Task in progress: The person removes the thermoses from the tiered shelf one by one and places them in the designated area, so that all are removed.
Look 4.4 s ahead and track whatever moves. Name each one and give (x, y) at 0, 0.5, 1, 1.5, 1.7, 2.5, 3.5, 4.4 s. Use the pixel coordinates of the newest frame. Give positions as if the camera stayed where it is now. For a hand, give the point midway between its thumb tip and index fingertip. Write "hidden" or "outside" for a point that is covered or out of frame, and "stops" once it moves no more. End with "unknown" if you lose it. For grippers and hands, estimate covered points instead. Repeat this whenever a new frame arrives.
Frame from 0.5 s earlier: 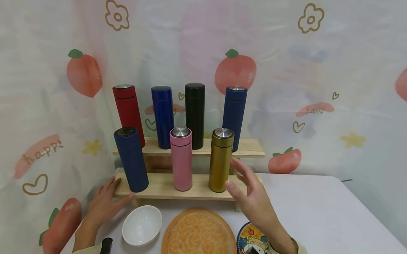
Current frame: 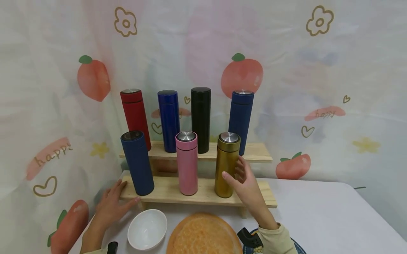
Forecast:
gold thermos: (226, 165) (227, 165) (238, 163) (269, 155) (284, 154) (289, 170) (286, 167) (284, 166)
right hand: (236, 163) (233, 167) (246, 165) (273, 157) (288, 157) (294, 173) (290, 170) (302, 160)

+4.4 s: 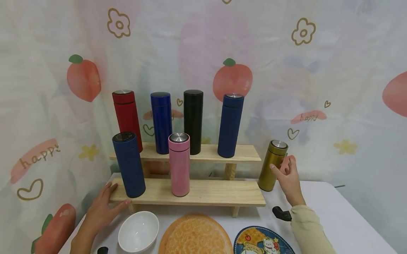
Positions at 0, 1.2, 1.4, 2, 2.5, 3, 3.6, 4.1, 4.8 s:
pink thermos: (180, 164) (180, 164) (180, 164) (180, 165) (180, 165) (193, 164) (226, 164) (255, 164) (284, 172)
right hand: (288, 160) (221, 146) (209, 149) (191, 161) (188, 162) (202, 161) (233, 161) (261, 161) (292, 169)

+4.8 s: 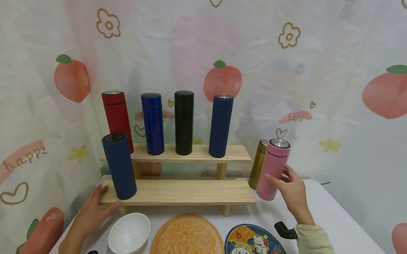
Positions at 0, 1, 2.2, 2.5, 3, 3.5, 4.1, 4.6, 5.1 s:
pink thermos: (273, 170) (283, 170) (279, 166) stops
right hand: (280, 167) (290, 167) unknown

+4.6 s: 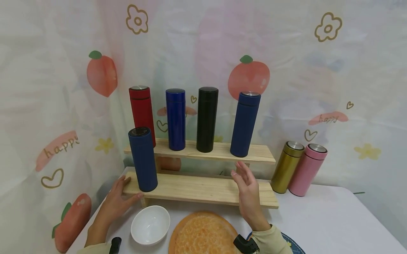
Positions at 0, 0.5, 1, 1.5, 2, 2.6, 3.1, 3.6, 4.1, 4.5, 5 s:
navy thermos with dark lid top: (144, 159) (144, 159) (144, 159) (144, 159) (143, 159) (151, 160) (170, 162) (194, 163) (222, 163) (242, 165) (272, 166)
right hand: (243, 166) (215, 163) (185, 159) (159, 155) (152, 152) (160, 152) (179, 154) (203, 155) (230, 155) (251, 156) (282, 158)

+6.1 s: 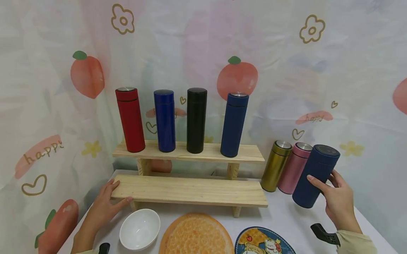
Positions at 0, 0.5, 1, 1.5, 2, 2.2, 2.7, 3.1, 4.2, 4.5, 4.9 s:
navy thermos with dark lid top: (315, 176) (319, 171) (314, 166) (313, 165) (316, 167) stops
right hand: (324, 168) (328, 166) (325, 162) (325, 163) (335, 150) (335, 143) (301, 127) (275, 122) (244, 124) stops

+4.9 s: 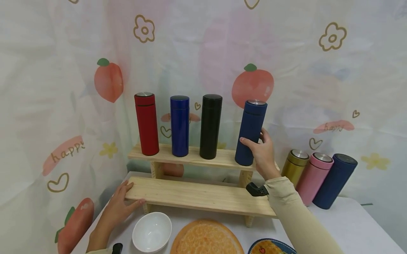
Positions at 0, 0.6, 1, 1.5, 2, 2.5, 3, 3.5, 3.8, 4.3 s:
navy thermos with silver lid top: (250, 133) (264, 134) (274, 142) (288, 151) (298, 161) (302, 174) (300, 186) (299, 191) stops
right hand: (256, 130) (268, 133) (279, 140) (295, 148) (306, 159) (308, 172) (308, 183) (307, 188) stops

